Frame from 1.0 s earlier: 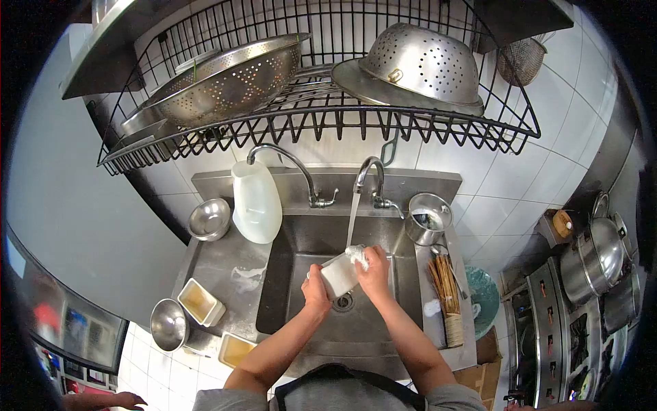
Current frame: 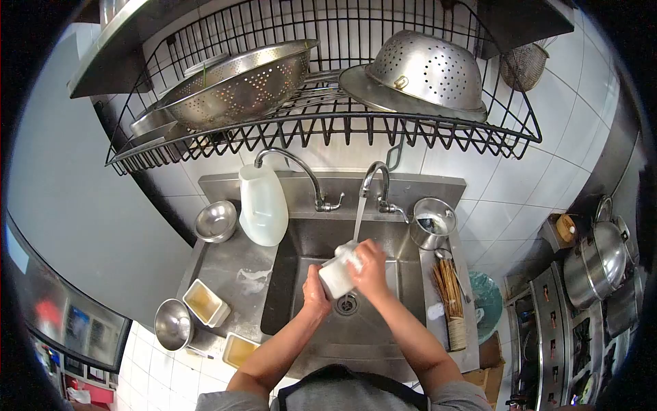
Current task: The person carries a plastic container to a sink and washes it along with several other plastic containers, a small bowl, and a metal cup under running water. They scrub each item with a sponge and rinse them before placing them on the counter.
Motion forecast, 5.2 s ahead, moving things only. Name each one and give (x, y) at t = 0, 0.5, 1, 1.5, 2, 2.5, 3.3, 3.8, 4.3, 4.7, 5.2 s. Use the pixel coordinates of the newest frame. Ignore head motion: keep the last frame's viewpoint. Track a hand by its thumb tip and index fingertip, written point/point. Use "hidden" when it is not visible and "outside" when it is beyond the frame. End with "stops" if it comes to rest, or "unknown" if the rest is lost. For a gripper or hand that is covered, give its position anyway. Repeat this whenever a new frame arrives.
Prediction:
white rectangular plastic container: (338, 276) (336, 266) (334, 266) (335, 265) (343, 252) (354, 253) (357, 260) (329, 255) (299, 289) (207, 347) (212, 359)
soapy green sponge: (350, 254) (334, 276) (344, 273) (346, 272) (416, 214) (436, 216) stops
left hand: (317, 266)/(327, 268) (308, 265)/(323, 263) (308, 264)/(323, 261) (308, 261)/(323, 260) (318, 246)/(326, 249) (331, 240)/(338, 245) (370, 274)/(370, 270) (300, 240)/(303, 242) (193, 289)/(191, 282) (191, 291)/(188, 283) (182, 287)/(179, 278)
right hand: (347, 266)/(352, 260) (338, 282)/(344, 274) (347, 274)/(354, 270) (347, 276)/(353, 270) (410, 222)/(421, 208) (333, 226)/(333, 228) (370, 248)/(358, 254) (333, 236)/(337, 242) (308, 270)/(303, 266) (234, 363)/(211, 349) (242, 381)/(225, 344)

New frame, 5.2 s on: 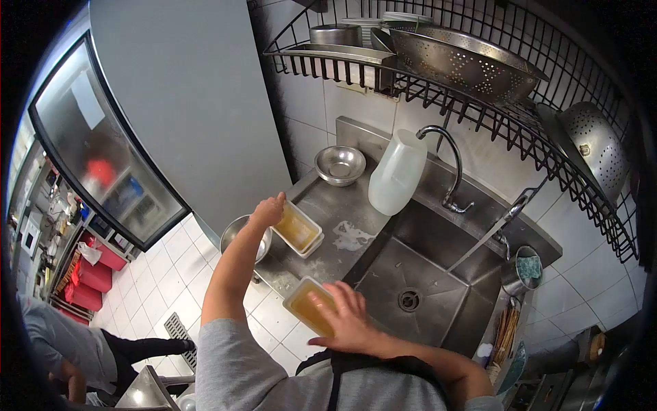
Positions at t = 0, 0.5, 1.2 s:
white rectangular plastic container: (313, 306) (340, 307) (340, 307)
white rectangular plastic container: (297, 227) (401, 224) (468, 267)
left hand: (280, 210)/(281, 200) (383, 201)/(388, 190) (473, 242)/(474, 240)
right hand: (314, 335)/(320, 293) (462, 233)/(457, 233) (460, 284)/(467, 276)

